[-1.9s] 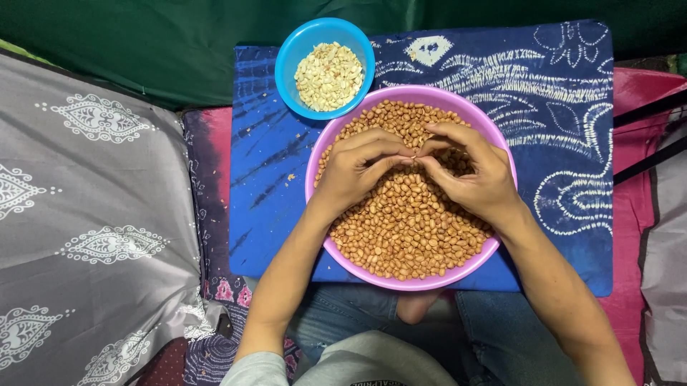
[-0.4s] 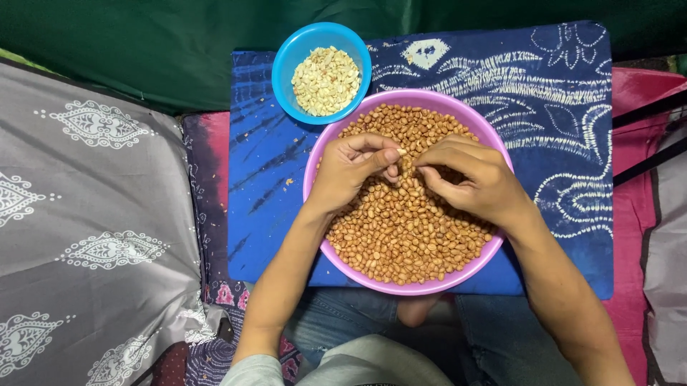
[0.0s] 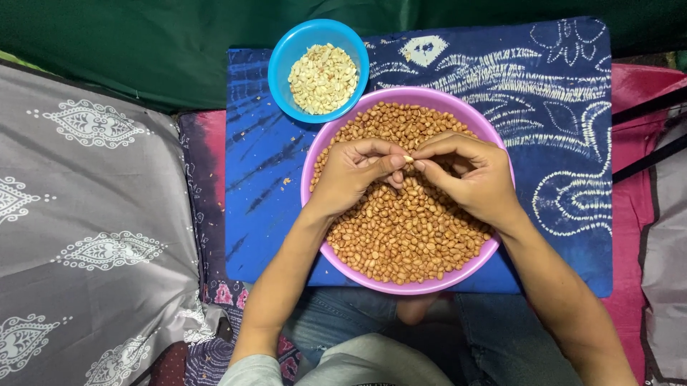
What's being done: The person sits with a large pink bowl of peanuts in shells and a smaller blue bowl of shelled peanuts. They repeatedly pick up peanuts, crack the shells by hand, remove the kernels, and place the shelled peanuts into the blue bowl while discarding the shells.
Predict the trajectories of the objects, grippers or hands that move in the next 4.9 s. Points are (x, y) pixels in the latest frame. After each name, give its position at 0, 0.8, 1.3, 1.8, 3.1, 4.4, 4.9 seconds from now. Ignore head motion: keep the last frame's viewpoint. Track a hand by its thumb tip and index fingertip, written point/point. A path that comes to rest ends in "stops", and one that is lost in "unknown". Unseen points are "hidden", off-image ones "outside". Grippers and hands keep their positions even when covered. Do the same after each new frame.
right hand: (420, 166)/(420, 159) (426, 154)/(438, 119) (425, 155)/(442, 121) (429, 154)/(448, 117) (423, 164)/(444, 146) (421, 164)/(437, 147) (418, 164)/(427, 146)

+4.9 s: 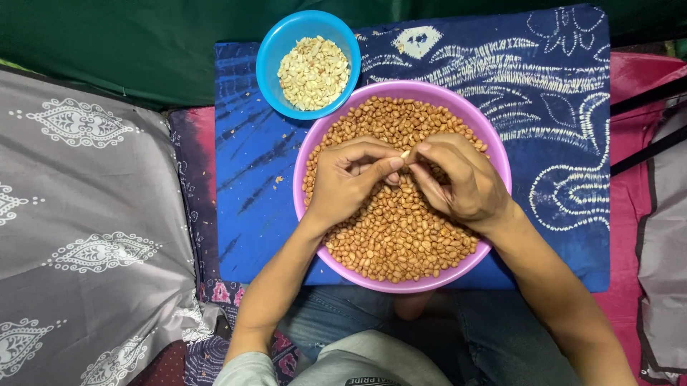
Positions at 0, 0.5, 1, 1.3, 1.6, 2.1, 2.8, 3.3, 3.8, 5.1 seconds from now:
right hand: (413, 160)/(421, 141) (415, 163)/(413, 152) (416, 170)/(412, 165) (413, 170)/(410, 164) (412, 172)/(410, 165) (409, 167)/(407, 155) (408, 164)/(412, 159) (410, 157)/(409, 156) (408, 157)/(408, 145) (412, 154)/(413, 153)

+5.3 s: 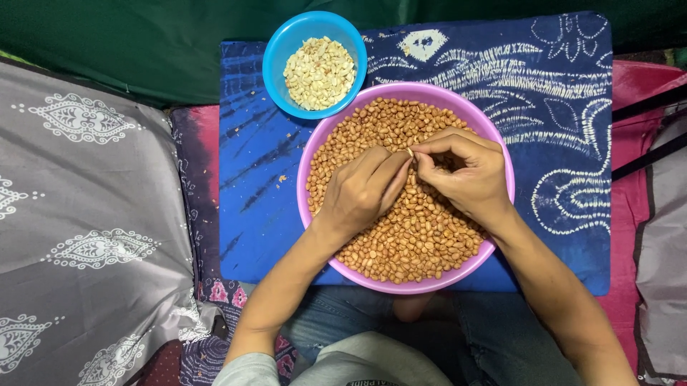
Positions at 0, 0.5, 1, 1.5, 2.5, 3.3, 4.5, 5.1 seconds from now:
right hand: (417, 153)/(418, 152) (417, 152)/(414, 149) (414, 155)/(414, 152) (416, 156)/(415, 152) (417, 159)/(419, 152) (419, 162)/(422, 155) (419, 154)/(427, 133) (421, 153)/(427, 131)

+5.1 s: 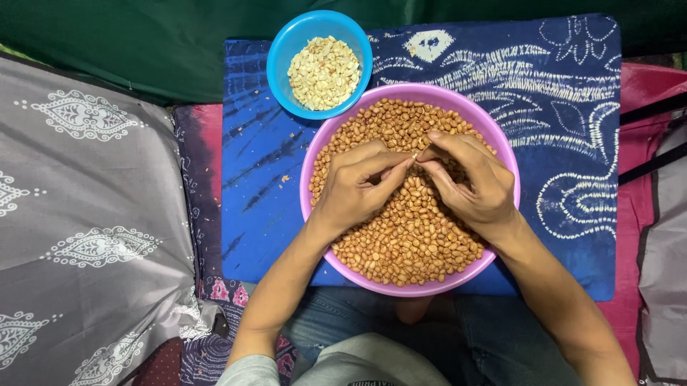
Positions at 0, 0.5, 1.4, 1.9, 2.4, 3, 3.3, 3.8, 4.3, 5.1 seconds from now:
left hand: (404, 161)/(414, 158) (405, 161)/(415, 158) (407, 161)/(410, 162) (401, 157)/(407, 159) (406, 159)/(414, 156) (411, 164)/(420, 160) (415, 168)/(424, 160) (407, 170)/(416, 162) (407, 168)/(414, 156) (409, 175)/(414, 166)
right hand: (425, 154)/(432, 132) (425, 154)/(435, 136) (423, 157)/(434, 136) (420, 159)/(426, 144) (424, 169)/(427, 145) (426, 165)/(424, 149) (423, 166)/(421, 151) (423, 168)/(417, 152) (418, 165)/(416, 150) (418, 167)/(415, 159)

